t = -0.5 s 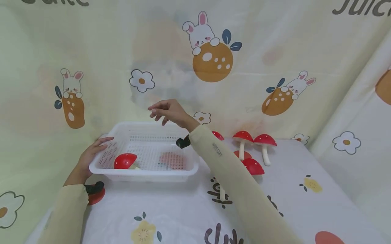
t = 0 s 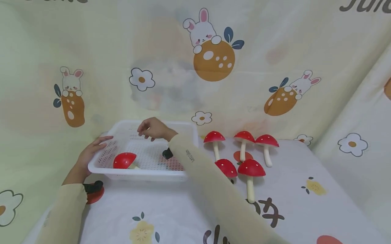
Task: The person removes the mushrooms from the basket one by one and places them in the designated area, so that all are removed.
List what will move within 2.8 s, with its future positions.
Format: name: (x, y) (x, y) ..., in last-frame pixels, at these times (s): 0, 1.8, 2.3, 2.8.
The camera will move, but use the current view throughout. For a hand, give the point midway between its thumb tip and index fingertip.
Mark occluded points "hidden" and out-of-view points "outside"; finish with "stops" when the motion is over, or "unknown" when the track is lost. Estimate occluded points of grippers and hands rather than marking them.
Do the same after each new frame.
red-capped toy mushroom: (125, 161) (185, 116) (245, 130) (282, 162)
right hand: (148, 132) (202, 115) (262, 132) (293, 161)

